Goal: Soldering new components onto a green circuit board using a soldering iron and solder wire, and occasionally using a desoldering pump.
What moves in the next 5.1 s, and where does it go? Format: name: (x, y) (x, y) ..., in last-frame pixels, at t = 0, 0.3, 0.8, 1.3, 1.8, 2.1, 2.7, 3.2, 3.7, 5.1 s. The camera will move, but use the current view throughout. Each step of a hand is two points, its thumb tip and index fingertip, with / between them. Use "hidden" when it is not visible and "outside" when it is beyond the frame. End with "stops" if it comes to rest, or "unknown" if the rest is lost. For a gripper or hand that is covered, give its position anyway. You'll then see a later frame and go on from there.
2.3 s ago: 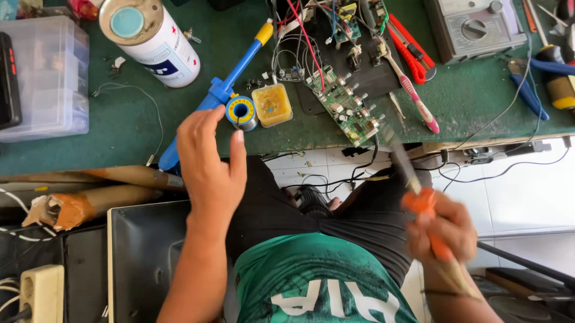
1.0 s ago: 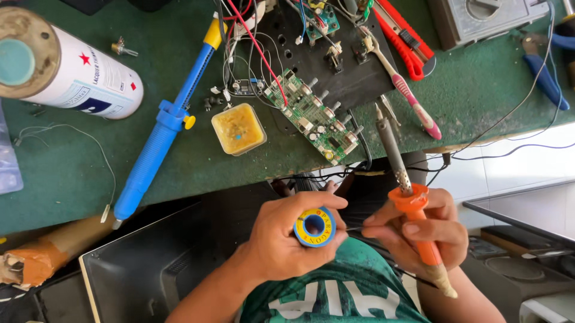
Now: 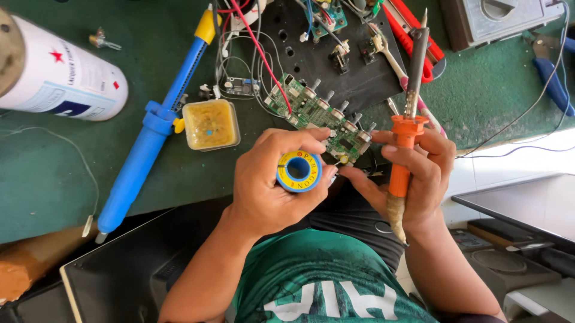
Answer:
orange-handled soldering iron: (407, 129) (471, 174) (468, 217) (439, 213) (416, 197) (415, 197) (415, 196) (420, 200) (414, 196) (414, 198)
blue and yellow solder wire spool: (298, 170) (294, 171) (298, 169) (303, 180) stops
left hand: (332, 171)/(317, 150) (326, 168)/(311, 149) (319, 166)/(311, 136) (321, 168)/(310, 151) (312, 165)/(312, 152) (310, 163)/(312, 150) stops
right hand: (347, 169)/(394, 156) (453, 230)/(489, 203) (488, 245)/(496, 229) (453, 233)/(454, 217) (427, 217)/(434, 201) (427, 214)/(435, 200) (424, 211)/(435, 198) (427, 217)/(441, 203) (424, 217)/(433, 200) (425, 216)/(434, 201)

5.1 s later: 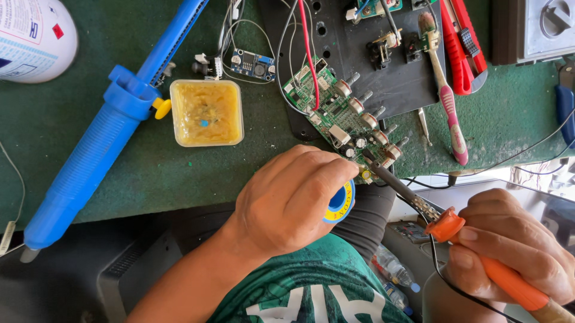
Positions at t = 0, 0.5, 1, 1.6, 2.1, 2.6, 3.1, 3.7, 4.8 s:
orange-handled soldering iron: (447, 226) (447, 226) (447, 226) (446, 226) (449, 227) (457, 235) (436, 161) (423, 180) (485, 256)
blue and yellow solder wire spool: (337, 201) (337, 201) (337, 202) (336, 202) (336, 202) (329, 203) (323, 194) (319, 206) (325, 214)
green circuit board with knobs: (339, 119) (339, 119) (339, 119) (339, 119) (339, 119) (339, 119) (345, 119) (329, 142) (339, 141)
left hand: (344, 181)/(352, 166) (342, 181)/(348, 166) (343, 182)/(349, 167) (341, 182)/(349, 167) (342, 182)/(349, 167) (350, 191)/(344, 171) (353, 185)/(347, 167) (345, 200)/(343, 178) (348, 194)/(343, 188)
right hand: (460, 249)/(469, 233) (460, 244)/(469, 231) (458, 250)/(469, 231) (459, 248)/(469, 229) (463, 247)/(473, 233) (477, 252)/(478, 241) (358, 189)/(418, 186) (362, 201)/(409, 207) (523, 319)/(524, 275)

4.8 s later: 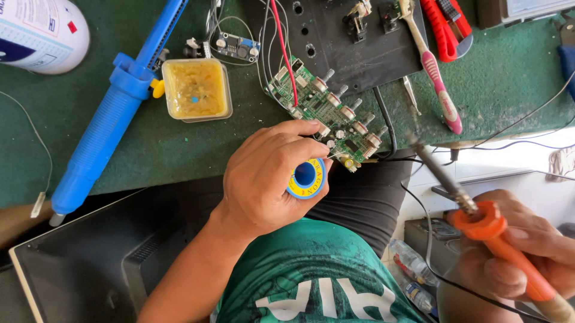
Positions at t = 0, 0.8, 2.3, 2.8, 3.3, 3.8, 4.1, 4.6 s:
orange-handled soldering iron: (481, 222) (430, 208) (432, 203) (426, 207) (424, 208) (420, 206) (422, 207) (426, 209)
green circuit board with knobs: (324, 115) (314, 114) stops
left hand: (328, 159)/(320, 150) (314, 159)/(323, 153) (304, 159)/(319, 155) (304, 156)/(320, 155) (306, 158)/(319, 156) (312, 155)/(322, 156) (303, 156)/(320, 156) (313, 155)/(323, 157)
right hand: (518, 281)/(524, 240) (449, 228)/(453, 214) (443, 219)/(450, 204) (433, 230)/(443, 209) (430, 229)/(441, 211) (428, 216)/(438, 211) (428, 226)/(439, 210) (431, 234)/(441, 212)

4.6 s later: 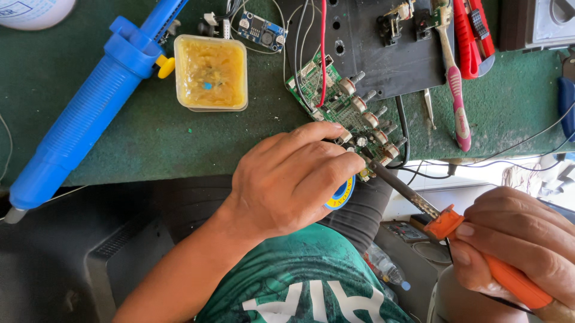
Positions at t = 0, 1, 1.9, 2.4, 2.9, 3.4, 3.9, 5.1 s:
blue and yellow solder wire spool: (340, 191) (341, 206) (331, 189) (325, 179) (223, 189) (99, 146) outside hidden
left hand: (347, 161)/(355, 163) (358, 174)/(361, 173) (368, 169)/(376, 169) (338, 162)/(336, 145) (277, 172)/(217, 158) unknown

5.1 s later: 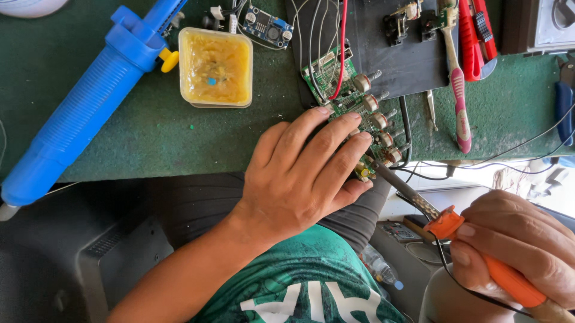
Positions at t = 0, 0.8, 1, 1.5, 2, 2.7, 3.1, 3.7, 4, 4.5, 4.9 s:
orange-handled soldering iron: (446, 224) (444, 227) (446, 226) (443, 222) (442, 224) (442, 224) (443, 224) (447, 226) (442, 224) (450, 228) (469, 282)
left hand: (373, 186)/(365, 136) (373, 187)/(362, 137) (372, 187)/(363, 137) (373, 186)/(362, 137) (373, 186)/(362, 137) (372, 188)/(362, 138) (372, 186)/(362, 138) (373, 185)/(362, 136) (372, 186)/(361, 136) (372, 187)/(362, 136) (381, 199)/(370, 139)
right hand: (454, 245)/(466, 230) (457, 245)/(469, 233) (458, 244)/(468, 232) (455, 244)/(467, 228) (454, 245)/(466, 229) (454, 245)/(466, 229) (453, 245)/(466, 229) (458, 248)/(471, 232) (452, 245)/(465, 229) (460, 253)/(472, 232) (501, 322)/(496, 297)

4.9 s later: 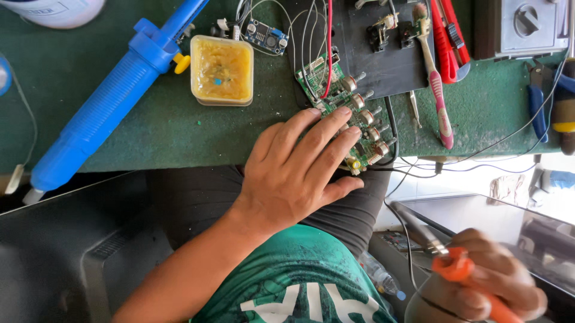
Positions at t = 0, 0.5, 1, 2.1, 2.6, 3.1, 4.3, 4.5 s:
orange-handled soldering iron: (454, 265) (380, 245) (401, 255) (533, 316) (510, 248) (442, 221) (436, 210) (436, 209)
blue desoldering pump: (154, 48) (154, 48) (88, 104) (340, 272) (332, 238) (422, 243) (429, 212) (434, 210)
left hand: (367, 183)/(356, 132) (179, 143)/(191, 116) (99, 171)/(42, 107) outside/(346, 247) (357, 291)/(340, 224) unknown
right hand: (482, 298)/(478, 277) (401, 267)/(395, 260) (416, 278)/(414, 254) outside (531, 281)/(484, 256) (451, 238)/(455, 229) (441, 223)/(446, 216) (441, 223)/(445, 217)

